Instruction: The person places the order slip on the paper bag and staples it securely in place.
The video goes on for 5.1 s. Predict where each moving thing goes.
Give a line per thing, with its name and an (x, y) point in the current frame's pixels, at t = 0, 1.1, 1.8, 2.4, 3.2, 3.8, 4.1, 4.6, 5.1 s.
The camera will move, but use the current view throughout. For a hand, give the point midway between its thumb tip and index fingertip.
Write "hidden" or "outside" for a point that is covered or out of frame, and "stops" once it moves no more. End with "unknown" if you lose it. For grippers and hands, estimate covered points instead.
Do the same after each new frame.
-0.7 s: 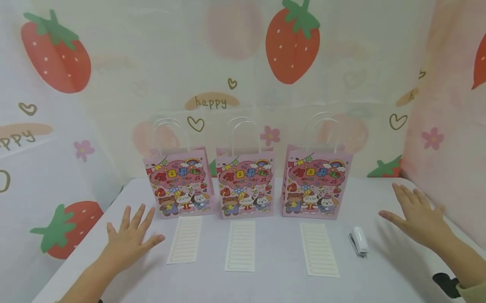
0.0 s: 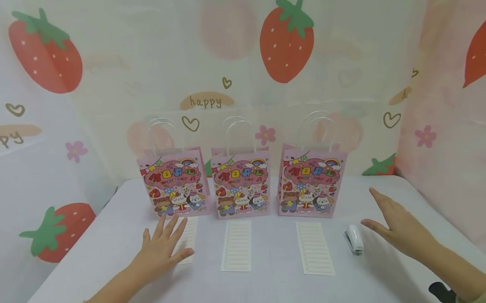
left hand: (191, 228) (237, 234) (260, 239) (274, 242) (294, 238) (294, 241) (293, 239) (296, 233) (292, 218)
right hand: (355, 200) (327, 220) (321, 230) (314, 234) (312, 234) (312, 236) (312, 238) (310, 240) (308, 233)

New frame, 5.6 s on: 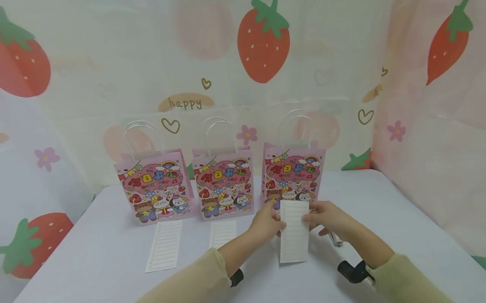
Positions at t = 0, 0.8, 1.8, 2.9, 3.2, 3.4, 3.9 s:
white lined order slip: (294, 231) (300, 209) (301, 186) (295, 173) stops
left hand: (275, 207) (280, 189) (278, 154) stops
right hand: (294, 209) (298, 187) (304, 168) (304, 144) (298, 146) stops

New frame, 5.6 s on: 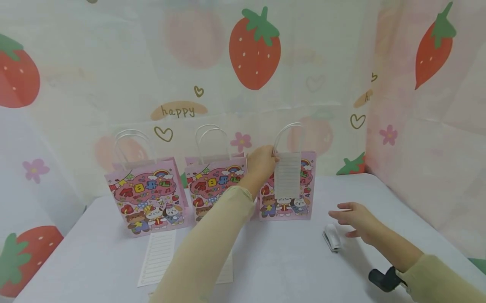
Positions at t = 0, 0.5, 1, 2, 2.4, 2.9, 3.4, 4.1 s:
small white stapler: (333, 238) (332, 237) (329, 237) (327, 178) (323, 166) (311, 156) (298, 152) (286, 151)
right hand: (324, 205) (321, 229) (318, 228) (313, 175) (310, 162) (299, 155) (288, 151) (278, 151)

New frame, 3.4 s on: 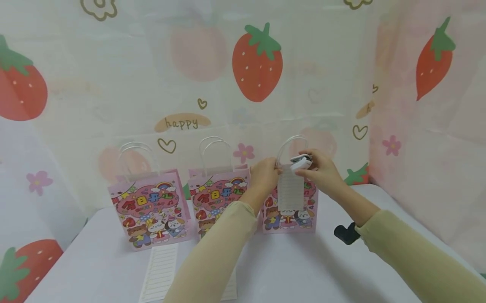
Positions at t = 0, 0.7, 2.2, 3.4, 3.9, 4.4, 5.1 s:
small white stapler: (301, 162) (290, 162) (289, 163) (303, 152) (321, 153) (335, 165) (344, 182)
left hand: (275, 169) (276, 168) (274, 170) (275, 170) (269, 159) (262, 159) (245, 177)
right hand: (292, 161) (281, 161) (280, 168) (290, 157) (306, 156) (319, 164) (327, 176)

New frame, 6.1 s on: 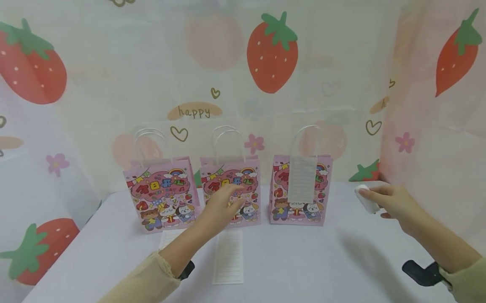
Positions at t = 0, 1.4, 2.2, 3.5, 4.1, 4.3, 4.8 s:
small white stapler: (368, 199) (362, 232) (358, 247) stops
left hand: (243, 191) (227, 214) (219, 230) (213, 240) stops
right hand: (349, 188) (349, 219) (345, 232) (347, 219) (311, 216) (300, 219) (274, 227)

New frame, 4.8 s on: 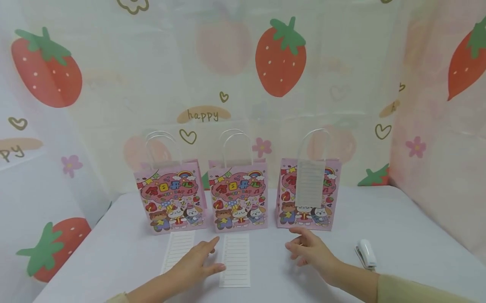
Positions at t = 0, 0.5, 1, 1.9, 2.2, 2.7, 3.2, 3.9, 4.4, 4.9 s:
white lined order slip: (235, 260) (235, 260) (235, 260) (235, 260) (235, 259) (236, 259) (236, 257) (237, 255) (240, 248) (243, 238)
left hand: (221, 245) (221, 247) (222, 247) (225, 246) (225, 246) (223, 246) (228, 239) (226, 237) (227, 232) (230, 224)
right hand: (281, 231) (262, 239) (251, 243) (244, 242) (243, 242) (244, 244) (244, 244) (251, 237) (251, 227) (252, 220)

